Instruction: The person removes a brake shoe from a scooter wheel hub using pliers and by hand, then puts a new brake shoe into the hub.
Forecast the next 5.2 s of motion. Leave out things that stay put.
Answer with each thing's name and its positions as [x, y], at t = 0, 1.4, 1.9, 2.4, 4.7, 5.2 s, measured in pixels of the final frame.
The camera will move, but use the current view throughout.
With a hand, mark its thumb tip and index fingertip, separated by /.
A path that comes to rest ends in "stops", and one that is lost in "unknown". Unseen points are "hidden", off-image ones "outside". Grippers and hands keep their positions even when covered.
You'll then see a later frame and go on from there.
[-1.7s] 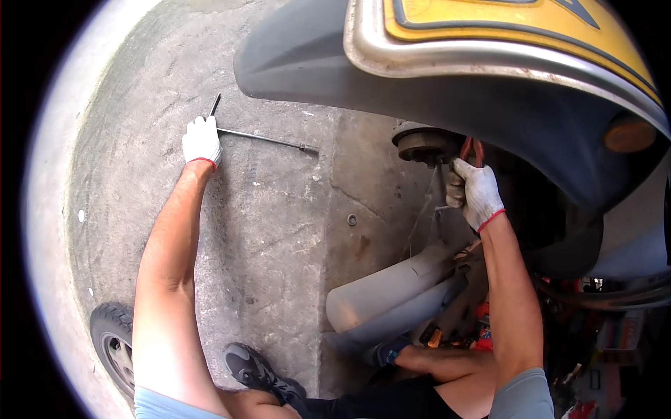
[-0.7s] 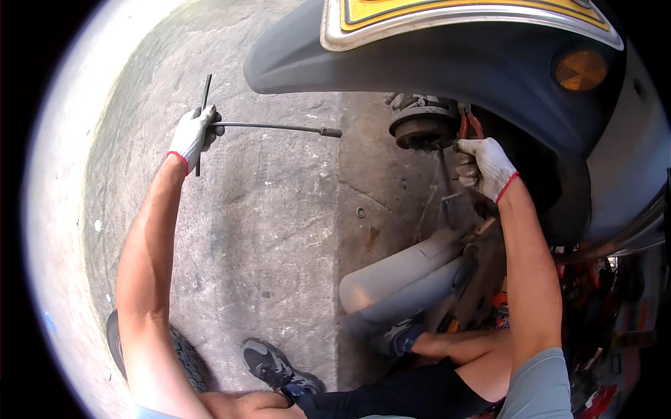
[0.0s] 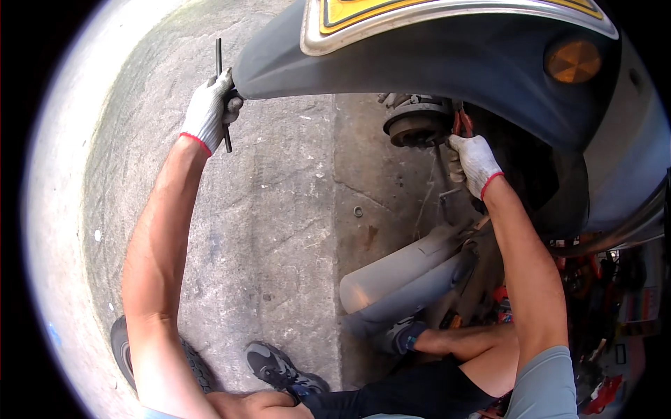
T-handle socket wrench: [226, 96] [232, 53] [239, 44] [244, 107] [249, 133] [236, 49]
left hand: [230, 71]/[239, 79] [241, 69]/[251, 45] [261, 71]/[259, 59] [253, 64]/[251, 53] [263, 93]/[267, 85] [267, 80]/[264, 70]

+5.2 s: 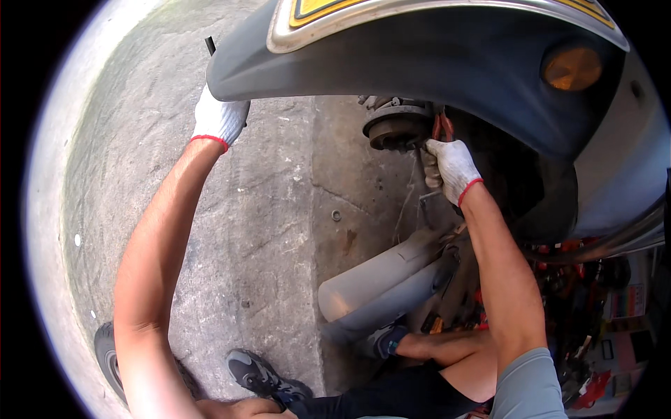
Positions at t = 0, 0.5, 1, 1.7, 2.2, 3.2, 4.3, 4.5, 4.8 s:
T-handle socket wrench: [211, 47] [219, 127] [222, 123] [204, 55] [202, 58] [208, 106] [227, 204] [250, 249] [306, 323]
red-handled pliers: [441, 126] [440, 124] [441, 126] [439, 126] [439, 125] [433, 126] [436, 197] [443, 214] [472, 252]
left hand: [241, 80]/[239, 69] [235, 74]/[240, 85] [236, 100]/[236, 59] [239, 80]/[242, 86] [228, 91]/[222, 79] [219, 55]/[229, 61] [189, 192]/[193, 197] [193, 233]/[198, 245] [225, 239]/[209, 227]
right hand: [428, 143]/[433, 153] [427, 143]/[433, 154] [427, 144]/[434, 153] [425, 145]/[433, 154] [423, 144]/[429, 154] [415, 143]/[414, 148] [440, 218]/[434, 214] [450, 234]/[444, 226] [482, 271]/[474, 252]

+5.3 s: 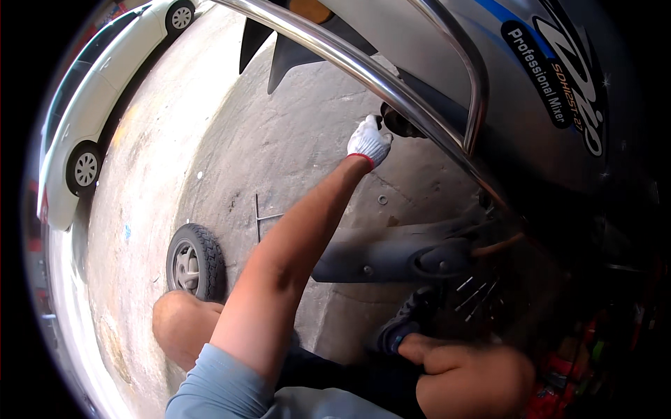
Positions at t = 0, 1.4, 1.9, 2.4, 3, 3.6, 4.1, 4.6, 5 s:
curved brake shoe: [389, 120] [396, 120] [409, 131] [408, 126] [427, 117] [435, 118] [440, 136] [405, 141] [389, 195]
curved brake shoe: [413, 129] [413, 129] [413, 129] [413, 129] [437, 119] [444, 120] [448, 139] [428, 157] [414, 171]
left hand: [387, 135]/[379, 121] [399, 128]/[392, 116] [400, 141]/[398, 132] [384, 137]/[380, 130] [414, 129]/[412, 106] [430, 123]/[433, 111] [429, 128]/[435, 114] [416, 155]/[405, 145] [404, 170]/[404, 164]
right hand: [455, 361]/[449, 344] [440, 354]/[430, 337] [431, 353]/[424, 342] [448, 162]/[454, 147] [432, 136]/[442, 109] [433, 131]/[445, 106] [434, 149]/[440, 128] [394, 185]/[396, 180] [403, 181]/[399, 174]

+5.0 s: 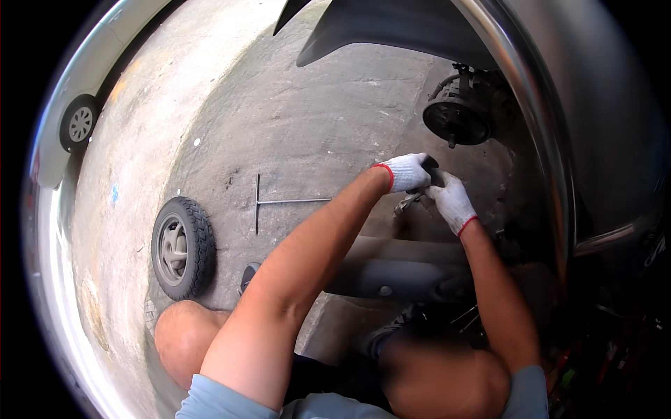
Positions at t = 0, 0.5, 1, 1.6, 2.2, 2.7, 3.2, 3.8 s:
curved brake shoe: [408, 202] [379, 170] [388, 232] [388, 232] [349, 218] [189, 307] [240, 359] [239, 353]
curved brake shoe: [435, 177] [405, 167] [410, 181] [410, 174] [391, 182] [223, 246] [220, 339] [244, 347]
left hand: [430, 180]/[429, 171] [364, 179]/[368, 162] [336, 237]/[356, 220] [385, 256]/[400, 240] [349, 229]/[349, 223] [201, 318]/[195, 315] [252, 361]/[248, 362] [255, 357]/[243, 346]
right hand: [427, 191]/[423, 181] [432, 182]/[426, 172] [421, 180]/[425, 155] [423, 192]/[415, 184] [404, 196]/[396, 188] [236, 260]/[234, 248] [229, 340]/[227, 336] [243, 336]/[237, 334]

